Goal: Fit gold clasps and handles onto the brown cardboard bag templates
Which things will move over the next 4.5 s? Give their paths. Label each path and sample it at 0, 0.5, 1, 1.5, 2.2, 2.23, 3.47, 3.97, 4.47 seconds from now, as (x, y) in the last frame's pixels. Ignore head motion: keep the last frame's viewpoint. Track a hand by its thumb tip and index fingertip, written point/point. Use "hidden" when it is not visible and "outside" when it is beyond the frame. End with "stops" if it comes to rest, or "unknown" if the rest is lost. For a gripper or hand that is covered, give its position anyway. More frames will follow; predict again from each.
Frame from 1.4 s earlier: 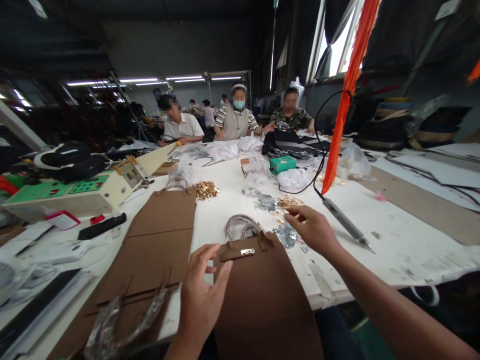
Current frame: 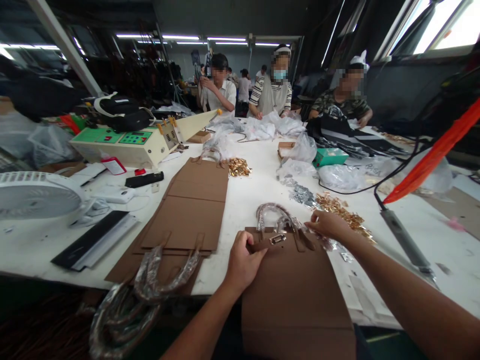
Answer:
brown bag panel with handle: (293, 285) (293, 285) (293, 299) (298, 308) (298, 314) (298, 313) (294, 279) (311, 297) (311, 297)
small gold clasp: hidden (282, 245) (270, 259) (268, 262) (268, 268) (268, 267) (260, 243) stops
left hand: (263, 246)/(253, 246) (250, 248)/(262, 254) (250, 259)/(257, 268) (256, 264)/(264, 269) (256, 266)/(264, 275) (256, 266)/(264, 275) (249, 241)/(230, 229) (306, 238)/(315, 227) (335, 247)/(332, 238)
right hand: (308, 223)/(314, 224) (291, 244)/(288, 239) (271, 267)/(269, 256) (268, 269)/(266, 262) (273, 273)/(268, 272) (273, 272)/(268, 272) (317, 209)/(310, 203) (326, 200)/(320, 201) (303, 259)/(295, 246)

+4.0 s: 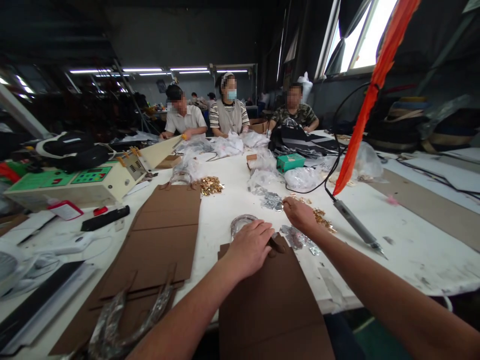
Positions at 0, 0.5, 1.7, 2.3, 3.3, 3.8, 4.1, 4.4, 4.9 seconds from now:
brown bag panel with handle: (269, 300) (269, 300) (270, 314) (271, 317) (268, 295) (303, 350) outside stops
small gold clasp: hidden hidden (293, 250) (287, 254) (282, 253) hidden hidden hidden hidden
small gold clasp: hidden hidden hidden hidden hidden (279, 223) (272, 260) (263, 276) (265, 296)
left hand: (270, 247)/(277, 234) (294, 249)/(293, 241) (282, 262)/(272, 248) (285, 271)/(278, 258) (232, 271)/(217, 254) outside/(263, 350) unknown
right hand: (287, 206)/(285, 207) (270, 269)/(263, 257) (294, 256)/(293, 258) (293, 263)/(290, 261) (294, 211)/(292, 212) (280, 226)/(278, 214) (273, 260)/(270, 257) (265, 286)/(268, 276) (267, 312)/(260, 308)

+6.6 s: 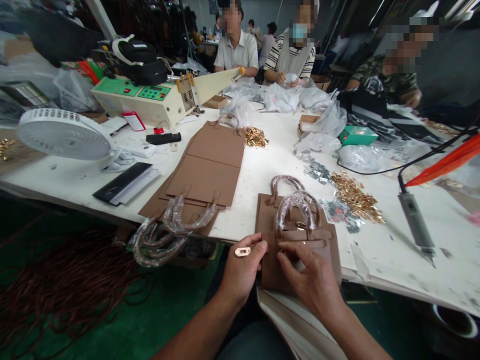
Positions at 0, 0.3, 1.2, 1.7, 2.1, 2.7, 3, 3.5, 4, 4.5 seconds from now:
brown bag panel with handle: (296, 262) (296, 262) (301, 263) (309, 248) (328, 234) (319, 248) (319, 248) (319, 248) (311, 251) (309, 255)
small gold clasp: (278, 250) (278, 249) (280, 245) (273, 226) (273, 226) hidden hidden hidden hidden hidden
small gold clasp: hidden hidden hidden hidden hidden (327, 219) (318, 243) (300, 253) (327, 231) (320, 238)
left hand: (268, 241)/(265, 236) (272, 245)/(271, 241) (278, 247)/(276, 247) (270, 222)/(263, 215) (280, 223)/(289, 204) (301, 238)/(305, 227) (302, 233)/(301, 233) (327, 227)/(319, 222) (306, 239)/(311, 221) (306, 239)/(311, 219)
right hand: (284, 254)/(279, 248) (284, 254)/(277, 248) (280, 250)/(285, 250) (331, 214)/(328, 224) (343, 188)/(344, 191) (331, 219)/(320, 212) (317, 248)/(312, 242) (301, 254)/(296, 249) (329, 235)/(326, 223) (325, 244)/(318, 238)

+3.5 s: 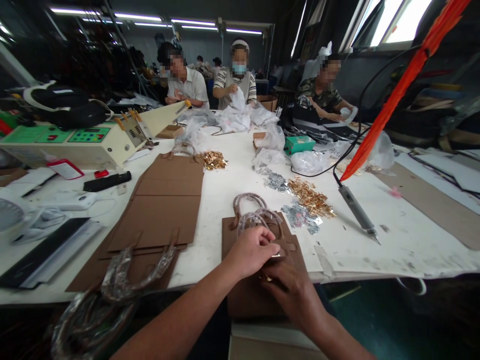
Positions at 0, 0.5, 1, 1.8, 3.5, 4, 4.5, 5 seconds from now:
brown bag panel with handle: (263, 285) (269, 280) (266, 285) (263, 293) hidden (269, 342) stops
small gold clasp: (267, 279) (288, 246) (283, 256) (277, 259) hidden hidden hidden hidden
small gold clasp: hidden hidden hidden hidden hidden (288, 186) (265, 252) (269, 255)
left hand: (280, 246)/(276, 241) (271, 261)/(272, 241) (270, 261)/(271, 238) (270, 257)/(277, 231) unknown
right hand: (268, 280)/(262, 276) (289, 251)/(287, 237) (288, 261)/(282, 256) (283, 265)/(279, 261) (301, 192)/(298, 189) (291, 188)/(289, 187) (264, 255)/(264, 247) (268, 261)/(271, 257)

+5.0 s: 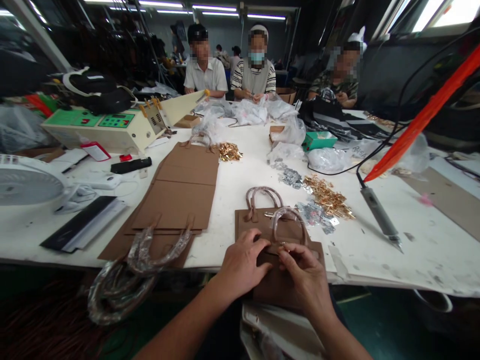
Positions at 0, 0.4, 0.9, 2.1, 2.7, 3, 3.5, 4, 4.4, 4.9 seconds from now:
brown bag panel with handle: (285, 275) (285, 277) (279, 271) (283, 270) (283, 269) (282, 269) (285, 265) (282, 258) (284, 252) (287, 264)
small gold clasp: (283, 248) (283, 250) (275, 247) (267, 256) (266, 252) (266, 252) (267, 252) (256, 244) hidden hidden
left hand: (268, 266)/(270, 244) (275, 267)/(265, 256) (254, 253)/(253, 242) (259, 254)/(258, 242) (258, 251)/(257, 237) (256, 250)/(256, 237) (257, 257)/(258, 240) (246, 239)/(246, 232) (249, 238)/(258, 227) (265, 245)/(272, 236)
right hand: (283, 254)/(285, 250) (284, 255)/(285, 247) (278, 254)/(275, 248) (268, 262)/(267, 254) (268, 258)/(264, 251) (267, 258)/(265, 255) (266, 256)/(269, 248) (283, 225)/(288, 237) (318, 184)/(314, 184) (307, 177)/(306, 181)

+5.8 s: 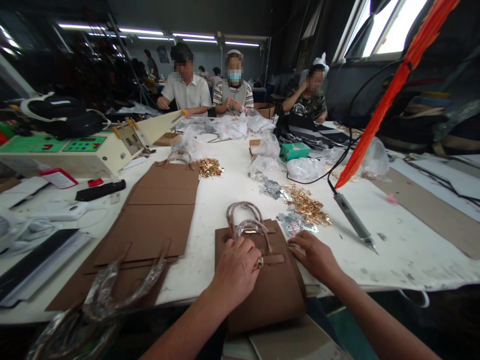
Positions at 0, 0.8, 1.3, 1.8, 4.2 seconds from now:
small gold clasp: hidden (297, 239) (274, 276) (286, 256) hidden
left hand: (258, 261)/(259, 262) (280, 251)/(278, 255) (274, 256)/(284, 252) (277, 275)/(273, 241) unknown
right hand: (293, 247)/(289, 243) (299, 245)/(303, 249) (277, 282)/(276, 284) (290, 257)/(287, 259) (280, 340)/(270, 334)

